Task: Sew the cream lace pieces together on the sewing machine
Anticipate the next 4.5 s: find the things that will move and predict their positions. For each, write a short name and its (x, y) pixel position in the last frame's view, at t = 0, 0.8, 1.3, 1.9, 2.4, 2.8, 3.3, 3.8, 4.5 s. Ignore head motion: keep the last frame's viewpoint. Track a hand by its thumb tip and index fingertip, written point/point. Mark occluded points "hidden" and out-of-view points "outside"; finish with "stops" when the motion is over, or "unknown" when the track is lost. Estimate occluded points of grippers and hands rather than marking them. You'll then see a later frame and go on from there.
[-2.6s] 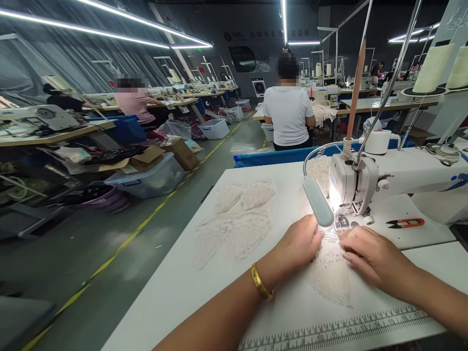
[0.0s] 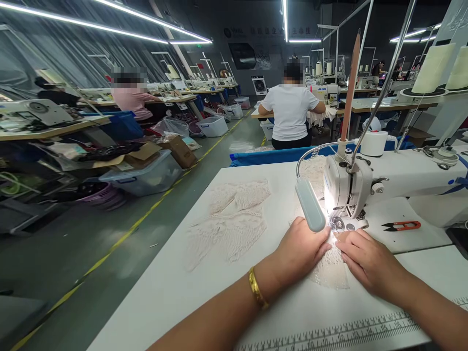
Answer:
cream lace piece: (331, 263) (331, 260) (336, 254) (336, 253) (335, 249) (334, 246) (333, 240) (332, 236) (333, 235)
left hand: (330, 244)/(329, 241) (330, 241)/(331, 237) (328, 249)/(326, 257) (326, 251)/(328, 259) (329, 246)/(328, 258) (330, 246)/(330, 259) (326, 245)/(327, 258) (328, 240)/(328, 252) (331, 244)/(332, 254)
right hand: (347, 253)/(336, 254) (348, 251)/(342, 259) (349, 249)/(346, 260) (347, 259)/(344, 270) (348, 254)/(345, 265) (350, 255)/(340, 261) (350, 256)/(339, 261) (352, 249)/(339, 251) (350, 250)/(343, 257)

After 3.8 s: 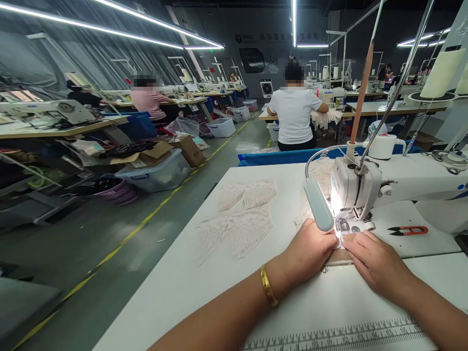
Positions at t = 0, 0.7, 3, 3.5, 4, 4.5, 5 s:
cream lace piece: (338, 237) (338, 236) hidden (309, 187) (309, 187) hidden hidden
cream lace piece: (249, 233) (249, 233) (249, 233) (255, 232) (266, 250) (344, 281) (355, 264)
right hand: (357, 251)/(344, 252) (355, 252)/(348, 259) (356, 253)/(347, 242) unknown

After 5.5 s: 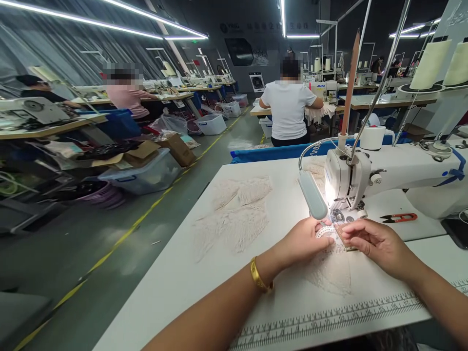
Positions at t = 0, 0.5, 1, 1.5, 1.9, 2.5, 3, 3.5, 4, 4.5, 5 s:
left hand: (334, 240)/(331, 233) (323, 237)/(333, 239) (321, 239)/(336, 243) (322, 242)/(337, 244) (324, 240)/(334, 238) (320, 233)/(322, 235) (320, 234)/(326, 234) (319, 236)/(322, 245) (326, 240)/(324, 252) (332, 237)/(329, 233) (331, 235)/(328, 234)
right hand: (350, 241)/(342, 237) (346, 278)/(352, 291) (349, 277)/(354, 287) (350, 284)/(355, 294) (349, 288)/(356, 299) (339, 247)/(329, 238) (338, 246)/(328, 236) (343, 241)/(335, 243) (357, 254)/(340, 257) (352, 243)/(339, 246) (352, 243)/(340, 245)

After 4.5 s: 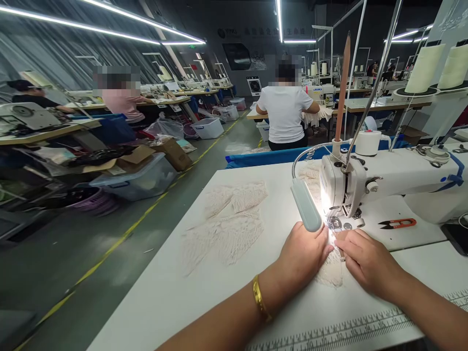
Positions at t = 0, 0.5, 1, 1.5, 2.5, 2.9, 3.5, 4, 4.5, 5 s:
cream lace piece: (331, 262) (331, 260) (332, 259) (335, 253) (333, 251) (333, 247) (331, 243) (331, 239) (331, 235) (332, 235)
left hand: (330, 245)/(327, 240) (329, 243)/(326, 242) (329, 243)/(328, 239) (325, 252)/(324, 264) (328, 249)/(329, 260) (330, 245)/(330, 257) (323, 243)/(324, 255) (326, 242)/(326, 255) (326, 243)/(330, 253) (330, 247)/(330, 257)

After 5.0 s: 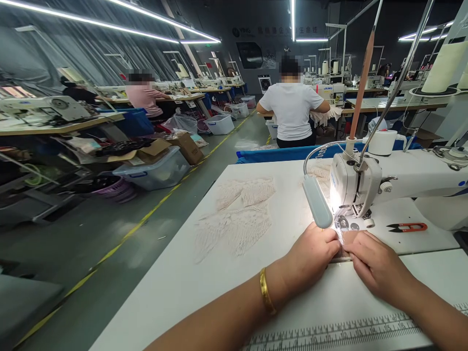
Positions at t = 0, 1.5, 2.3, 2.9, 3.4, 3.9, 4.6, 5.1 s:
cream lace piece: (339, 234) (326, 215) (315, 192) (313, 204) hidden hidden hidden hidden
cream lace piece: (247, 230) (247, 230) (247, 230) (258, 228) (312, 264) (338, 289) (335, 291) (334, 306)
cream lace piece: hidden hidden hidden hidden (276, 293) (297, 279) (296, 280) (294, 283)
left hand: (336, 246)/(336, 255) (333, 232)/(336, 242) (328, 227)/(322, 211) (245, 236)/(249, 237) (302, 246)/(306, 244) (310, 258)/(296, 259) (306, 253)/(304, 252) (307, 248)/(300, 259)
right hand: (356, 253)/(346, 258) (355, 233)/(347, 221) (354, 244)/(347, 235) unknown

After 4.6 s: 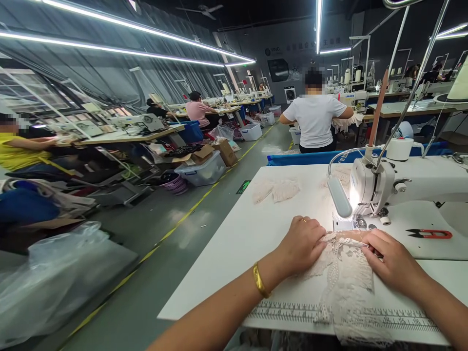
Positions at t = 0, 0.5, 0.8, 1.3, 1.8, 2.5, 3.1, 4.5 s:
cream lace piece: (350, 281) (349, 293) (353, 304) (354, 292) (353, 287) (354, 288) (354, 295) (367, 255)
cream lace piece: (316, 265) (314, 267) (311, 258) (305, 238) (290, 232) (294, 237) (277, 220) (280, 221)
left hand: (325, 244)/(323, 243) (326, 239)/(319, 248) (317, 227)/(313, 236) (302, 228)/(298, 216) (287, 215)/(283, 212) (292, 224)/(289, 224) (291, 211)/(290, 205) (344, 234)/(345, 236)
right hand: (365, 245)/(365, 254) (335, 244)/(341, 247) (340, 255)/(349, 267) (356, 246)/(356, 253) (354, 251)/(356, 259) (353, 253)/(356, 261) (356, 246)/(355, 253) (378, 227)/(381, 223)

